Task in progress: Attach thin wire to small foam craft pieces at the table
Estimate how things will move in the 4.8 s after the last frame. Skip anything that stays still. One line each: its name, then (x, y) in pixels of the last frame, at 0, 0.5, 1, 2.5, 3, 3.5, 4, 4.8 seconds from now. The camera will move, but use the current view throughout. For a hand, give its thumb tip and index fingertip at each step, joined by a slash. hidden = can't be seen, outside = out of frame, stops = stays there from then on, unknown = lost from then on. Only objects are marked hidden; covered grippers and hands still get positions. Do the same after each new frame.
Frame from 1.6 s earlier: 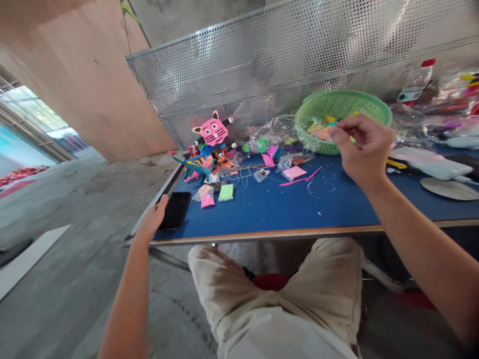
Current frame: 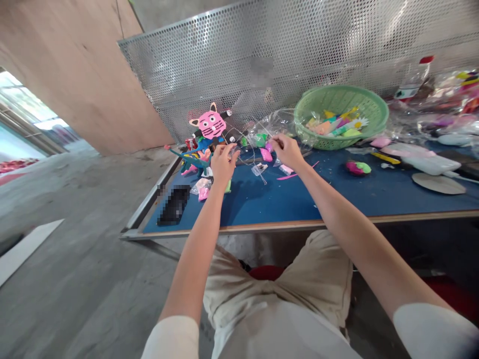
bent thin wire frame: (243, 149) (247, 142) (260, 151) (248, 141) (251, 140) (239, 148) (231, 142) (231, 143)
straight thin wire piece: (263, 131) (254, 123) (266, 127) (257, 149) (259, 147) (258, 142) (258, 141) (254, 145)
left hand: (240, 151)/(237, 146) (242, 146)/(236, 134) (248, 149)/(257, 157) (242, 147)/(242, 145) (259, 157)/(246, 135) (246, 150)/(237, 137) (244, 149)/(241, 145) (243, 148)/(243, 149)
right hand: (269, 141)/(270, 145) (262, 146)/(262, 152) (264, 144)/(264, 151) (258, 150)/(260, 158) (261, 149)/(262, 156) (264, 143)/(259, 146) (267, 143)/(261, 142) (264, 147)/(256, 148)

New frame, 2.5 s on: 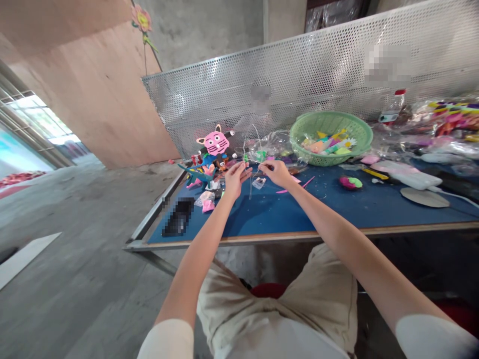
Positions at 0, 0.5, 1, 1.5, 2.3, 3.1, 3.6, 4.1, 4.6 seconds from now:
bent thin wire frame: (250, 158) (253, 158) (242, 164) (235, 158) stops
left hand: (244, 163)/(245, 161) (260, 172)/(248, 152) (248, 165)/(239, 154) stops
right hand: (259, 166)/(260, 173) (262, 165)/(262, 171) (264, 160)/(259, 162) (267, 160)/(261, 159) (264, 163)/(257, 164) (265, 163)/(258, 161) (264, 164)/(257, 165) (264, 163)/(257, 164) (262, 165)/(258, 168)

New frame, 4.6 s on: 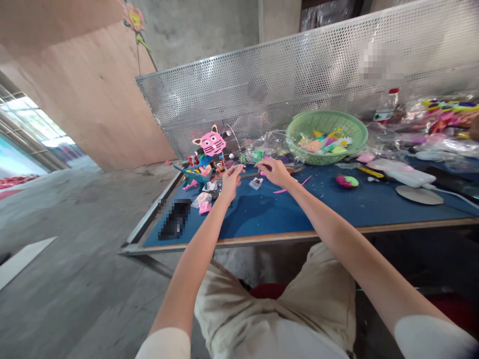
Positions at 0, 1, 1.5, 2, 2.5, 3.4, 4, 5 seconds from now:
bent thin wire frame: (232, 160) (237, 161) (237, 161) (239, 160) (240, 160) stops
left hand: (244, 166)/(244, 167) (246, 167)/(243, 162) (247, 166)/(245, 163) (250, 167)/(248, 165) (250, 168)/(248, 164) stops

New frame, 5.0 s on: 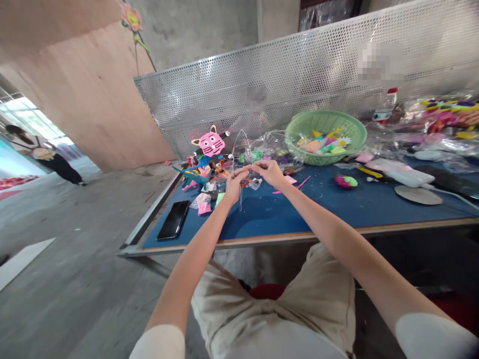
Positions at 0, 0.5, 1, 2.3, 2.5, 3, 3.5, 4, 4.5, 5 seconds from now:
bent thin wire frame: (242, 163) (242, 162) (241, 162) (241, 162) (241, 162) (242, 162) (247, 170) (253, 176) (256, 179) (259, 179)
left hand: (249, 172)/(250, 167) (249, 172)/(250, 168) (250, 172)/(250, 167) (251, 171)/(249, 168) (251, 171)/(249, 168) (252, 172)/(249, 166) (235, 172)/(233, 164) (243, 166)/(246, 167) (247, 174)/(244, 167) (252, 177)/(254, 174)

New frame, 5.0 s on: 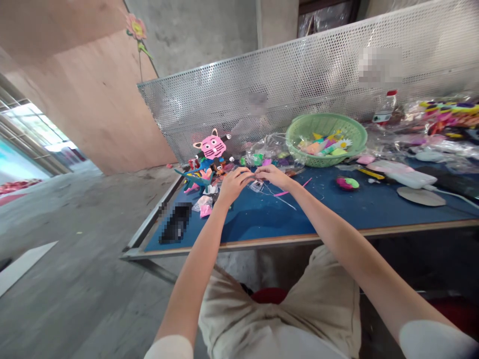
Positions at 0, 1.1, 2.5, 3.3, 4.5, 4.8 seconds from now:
right hand: (256, 176)/(257, 180) (258, 168)/(256, 169) (254, 172)/(259, 178) (256, 181)/(258, 179) (254, 174)/(256, 174) (254, 174)/(255, 174)

